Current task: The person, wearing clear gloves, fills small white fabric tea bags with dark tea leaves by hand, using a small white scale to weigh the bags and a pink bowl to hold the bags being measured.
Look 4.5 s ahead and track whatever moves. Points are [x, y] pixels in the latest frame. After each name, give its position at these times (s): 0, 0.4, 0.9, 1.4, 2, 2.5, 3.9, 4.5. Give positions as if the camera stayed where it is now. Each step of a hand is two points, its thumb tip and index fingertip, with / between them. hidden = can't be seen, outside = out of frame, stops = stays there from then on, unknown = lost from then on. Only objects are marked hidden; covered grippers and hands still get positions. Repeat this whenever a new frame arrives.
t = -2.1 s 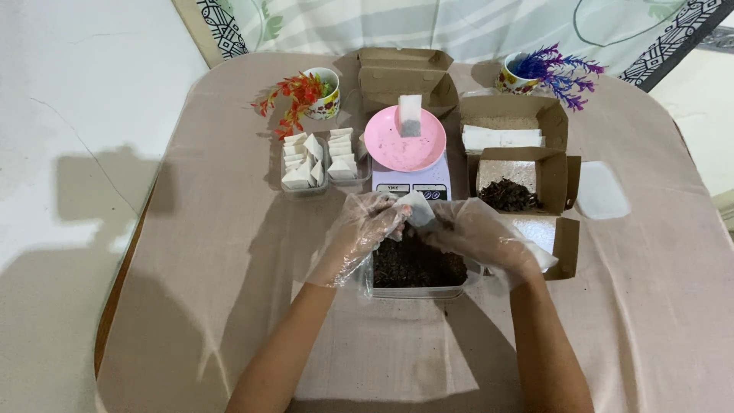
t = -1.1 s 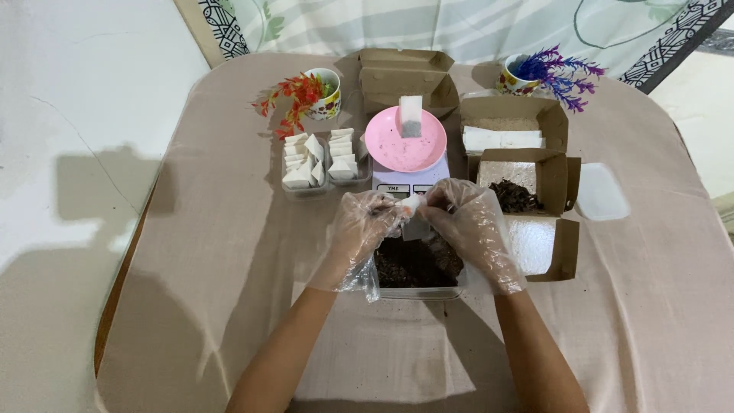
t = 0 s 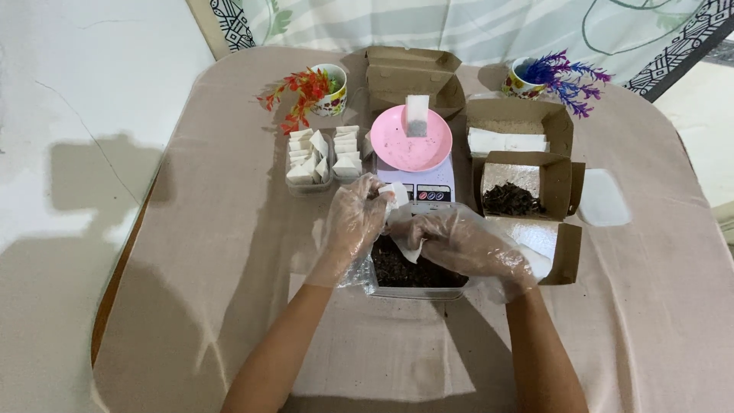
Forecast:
white fabric tea bag: [403, 223] [404, 218] [411, 226] [416, 210] [419, 210] [428, 200] stops
left hand: [393, 193]/[384, 195] [393, 193]/[386, 197] [405, 209]/[402, 204] [416, 210]/[415, 199] [418, 207]/[411, 199] [433, 216]/[416, 199] [419, 210]/[408, 210] [425, 208]/[409, 206]
right hand: [406, 245]/[399, 244] [421, 245]/[407, 232] [419, 229]/[419, 227] [424, 214]/[427, 213] [418, 215]/[421, 208] [428, 204]/[435, 209] [434, 189]/[436, 198] [430, 185]/[433, 189]

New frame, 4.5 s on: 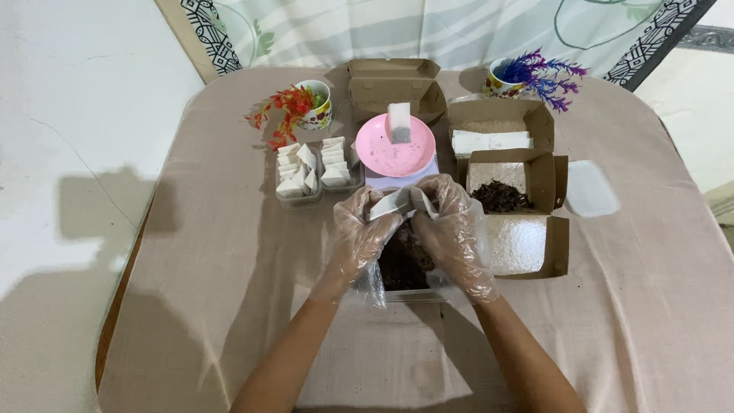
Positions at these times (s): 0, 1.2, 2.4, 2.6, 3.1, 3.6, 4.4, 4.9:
white fabric tea bag: [404, 203] [404, 189] [407, 209] [412, 219] [403, 221] [392, 134] [400, 125] [395, 119]
left hand: [405, 211]/[390, 210] [406, 211]/[394, 192] [390, 205]/[392, 202] [405, 219]/[396, 189] [419, 238]/[417, 235] [405, 232]/[400, 244] [393, 240]/[389, 248] [392, 237]/[392, 237]
right hand: [408, 187]/[411, 192] [393, 196]/[397, 190] [427, 205]/[431, 208] [418, 208]/[422, 217] [409, 208]/[410, 213] [394, 126]/[395, 125] [403, 113]/[418, 100] [403, 104]/[404, 105]

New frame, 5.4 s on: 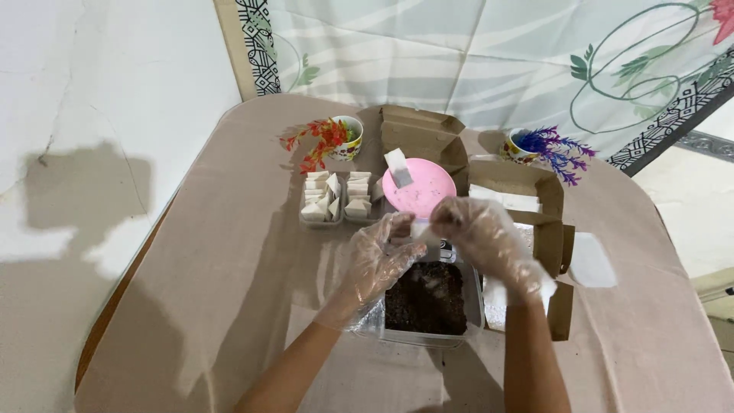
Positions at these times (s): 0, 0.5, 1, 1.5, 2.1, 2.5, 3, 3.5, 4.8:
white fabric tea bag: [430, 242] [409, 238] [420, 242] [425, 246] [426, 248] [426, 251] [427, 247] [424, 252] hidden
left hand: [420, 244]/[412, 219] [414, 232]/[411, 227] [422, 232]/[416, 229] [427, 234]/[417, 223] [437, 245]/[434, 228] [433, 239]/[426, 230] [433, 244]/[430, 227] [426, 245]/[423, 241] [349, 223]/[348, 217]
right hand: [435, 223]/[434, 232] [419, 237]/[420, 232] [430, 227]/[427, 225] [424, 231]/[420, 238] [425, 234]/[421, 239] [432, 235]/[431, 239] [438, 240]/[434, 237] [424, 239]/[424, 243] [376, 186]/[386, 187]

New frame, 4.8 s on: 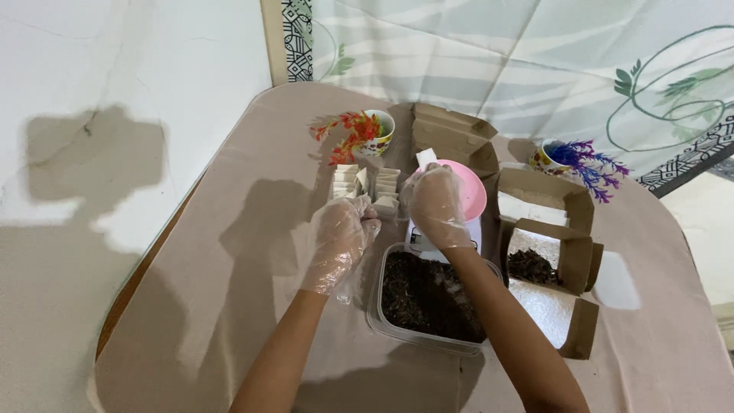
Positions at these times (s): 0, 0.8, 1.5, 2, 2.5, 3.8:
left hand: [377, 222]/[376, 215] [377, 212]/[376, 213] [373, 204]/[374, 212] [369, 203]/[369, 210] [379, 197]/[378, 203] [411, 220]/[414, 232]
right hand: [406, 187]/[417, 189] [405, 170]/[411, 174] [400, 170]/[405, 175] [401, 181]/[406, 181] [408, 199]/[409, 205] [410, 281]/[399, 265]

